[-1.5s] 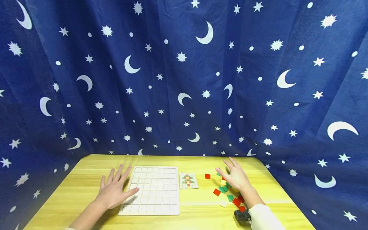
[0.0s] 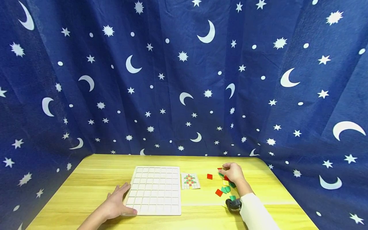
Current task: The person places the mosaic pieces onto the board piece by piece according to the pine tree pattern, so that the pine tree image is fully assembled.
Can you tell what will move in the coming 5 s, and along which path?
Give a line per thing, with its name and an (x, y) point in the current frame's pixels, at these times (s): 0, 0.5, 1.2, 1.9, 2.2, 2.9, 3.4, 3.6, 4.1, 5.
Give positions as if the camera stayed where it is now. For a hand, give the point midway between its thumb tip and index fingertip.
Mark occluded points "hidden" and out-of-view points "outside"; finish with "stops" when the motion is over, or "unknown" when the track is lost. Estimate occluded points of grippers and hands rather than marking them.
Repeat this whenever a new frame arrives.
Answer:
red triangle mosaic piece: (220, 169) (220, 169) (220, 168) (219, 168) (219, 168) (218, 169) (218, 168) (217, 168) (204, 168) (178, 172)
right hand: (225, 171) (226, 172) (226, 171) (225, 172) (224, 172) (224, 172) (223, 171) (222, 171) (208, 172) (180, 176)

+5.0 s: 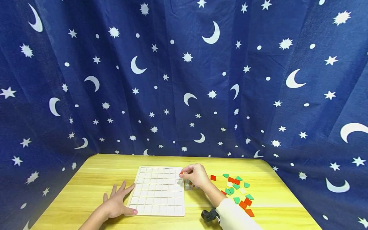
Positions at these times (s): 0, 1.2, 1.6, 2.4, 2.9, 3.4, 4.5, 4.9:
red triangle mosaic piece: (181, 172) (165, 169) (162, 169) stops
right hand: (184, 177) (167, 172) (165, 172) (164, 173) (164, 173) (164, 174) (178, 169) (199, 170)

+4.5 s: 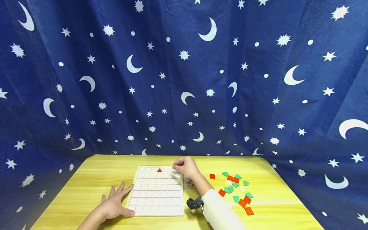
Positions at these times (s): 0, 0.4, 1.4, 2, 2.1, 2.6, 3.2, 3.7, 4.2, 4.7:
green curved mosaic piece: (225, 174) (225, 174) (225, 174) (225, 174) (224, 174) (225, 173) (214, 171) (188, 173) (168, 175) (156, 174)
right hand: (176, 168) (197, 169) (230, 173) (231, 177) (231, 177) (231, 177) (220, 174) (193, 176) (172, 178) (159, 178)

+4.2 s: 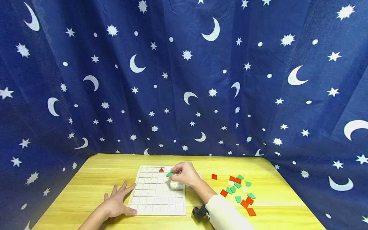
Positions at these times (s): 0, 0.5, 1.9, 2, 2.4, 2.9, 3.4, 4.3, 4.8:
green curved mosaic piece: (170, 174) (158, 174) stops
right hand: (174, 178) (161, 177) (158, 178) (158, 178) (158, 177) (180, 171) (210, 171) (253, 184) (254, 186)

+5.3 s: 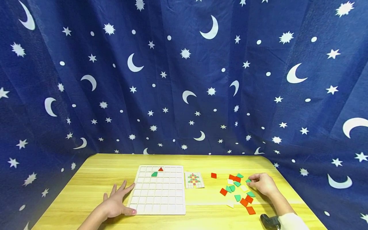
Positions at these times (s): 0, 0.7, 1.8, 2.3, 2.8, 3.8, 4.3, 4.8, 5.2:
green curved mosaic piece: (248, 181) (249, 181) (210, 177) (189, 178) (174, 175) (166, 173) stops
right hand: (254, 184) (255, 184) (213, 181) (193, 182) (178, 179) (169, 177) (169, 177) (178, 172) (195, 173)

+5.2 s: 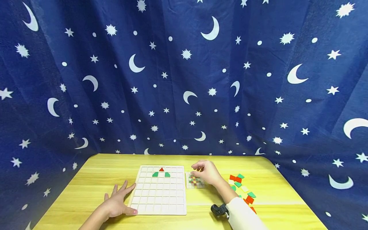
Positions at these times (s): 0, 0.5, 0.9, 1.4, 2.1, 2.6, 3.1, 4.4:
red square mosaic piece: (214, 175) (214, 175) (214, 175) (215, 176) (215, 176) (210, 175) (190, 177) (162, 172)
right hand: (195, 173) (214, 175) (220, 178) (220, 180) (221, 181) (215, 179) (195, 182) (166, 175)

